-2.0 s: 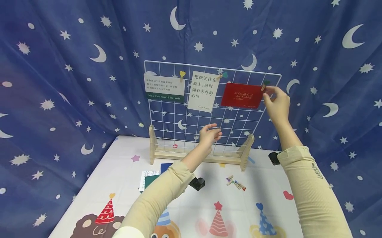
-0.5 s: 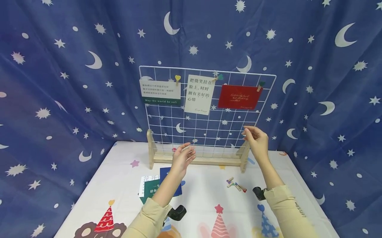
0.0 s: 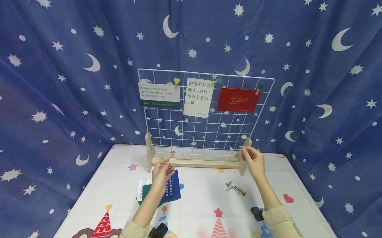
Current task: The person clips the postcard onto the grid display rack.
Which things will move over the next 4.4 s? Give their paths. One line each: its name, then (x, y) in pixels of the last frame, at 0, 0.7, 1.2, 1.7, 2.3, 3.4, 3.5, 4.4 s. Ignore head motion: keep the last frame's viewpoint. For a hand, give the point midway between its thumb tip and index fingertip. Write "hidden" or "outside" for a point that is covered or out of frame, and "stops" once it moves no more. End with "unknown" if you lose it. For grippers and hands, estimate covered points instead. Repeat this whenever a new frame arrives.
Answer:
dark blue postcard: (171, 186) (171, 186) (171, 186) (171, 186) (169, 181) (172, 177) (173, 176) (177, 174)
left hand: (170, 161) (163, 177) (158, 181) (159, 181) (165, 179) (169, 178) (170, 177) (169, 180)
right hand: (241, 149) (236, 177) (237, 192) (237, 194) (234, 190) (237, 181) stops

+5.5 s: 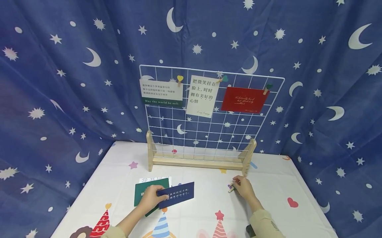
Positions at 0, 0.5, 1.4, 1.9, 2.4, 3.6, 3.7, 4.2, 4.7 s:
dark blue postcard: (176, 195) (176, 197) (176, 197) (176, 198) (176, 198) (174, 181) (174, 178) (170, 163) (167, 153)
wooden clip with purple heart: (231, 186) (229, 185) (229, 182) (228, 180) hidden (217, 180) (215, 181) (207, 186) (204, 171)
left hand: (168, 196) (166, 198) (164, 199) (164, 199) (163, 200) (162, 183) (161, 180) (158, 166) (153, 155)

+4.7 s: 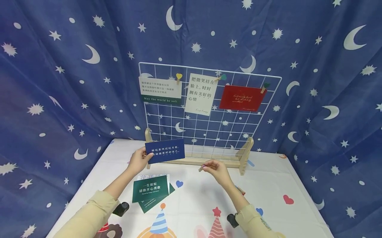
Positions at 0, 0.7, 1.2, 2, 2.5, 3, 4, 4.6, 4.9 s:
dark blue postcard: (165, 151) (163, 138) (165, 130) (163, 125) stops
wooden clip with purple heart: (202, 168) (197, 147) (192, 129) (183, 121) (182, 118) (182, 117) (180, 116) stops
left hand: (152, 152) (150, 138) (150, 129) (149, 124) (149, 125) (149, 123) (152, 124) (150, 123) (148, 122)
right hand: (202, 166) (198, 146) (194, 127) (185, 121) (184, 116) (183, 116) (179, 114) stops

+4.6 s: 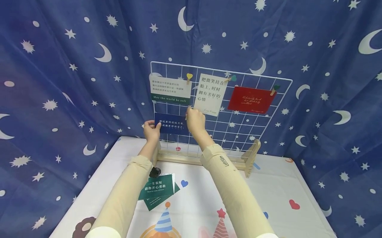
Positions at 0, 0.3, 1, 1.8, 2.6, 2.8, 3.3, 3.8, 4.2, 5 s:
left hand: (157, 122) (156, 121) (154, 121) (160, 127) (167, 144) (166, 145) (169, 149) (162, 156) (152, 159) (142, 170)
right hand: (186, 113) (186, 113) (187, 121) (190, 134) (200, 144) (203, 146) (210, 153) (219, 159) (228, 165) (243, 181)

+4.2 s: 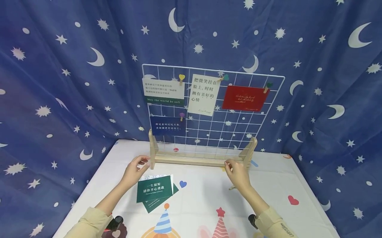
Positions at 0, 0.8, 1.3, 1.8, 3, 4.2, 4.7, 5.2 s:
left hand: (149, 161) (140, 172) (142, 179) (146, 180) (148, 190) (148, 190) (148, 188) (141, 183)
right hand: (224, 163) (240, 180) (247, 188) (252, 190) (243, 191) (240, 182) (242, 180) (243, 181)

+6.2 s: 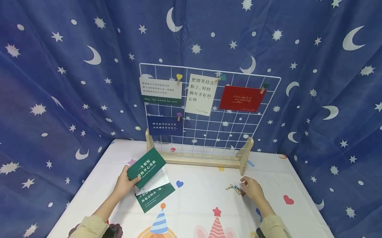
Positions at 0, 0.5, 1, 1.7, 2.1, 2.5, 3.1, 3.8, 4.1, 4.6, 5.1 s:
green postcard with large white text: (147, 168) (150, 167) (156, 164) (165, 161) (171, 159) (170, 156) (171, 153) (171, 153) (171, 152) (173, 152) (176, 154)
wooden clip with blue heart: (237, 189) (237, 189) (237, 189) (236, 188) (235, 188) (235, 189) (236, 188) (241, 187) (242, 184) (243, 177) (239, 176)
left hand: (137, 175) (140, 173) (146, 169) (154, 166) (160, 162) (159, 158) (162, 162) (159, 159) (158, 159) (161, 157) (162, 156)
right hand: (241, 183) (240, 183) (240, 185) (237, 190) (238, 190) (239, 192) (237, 190) (241, 188) (242, 184) (242, 178) (237, 177)

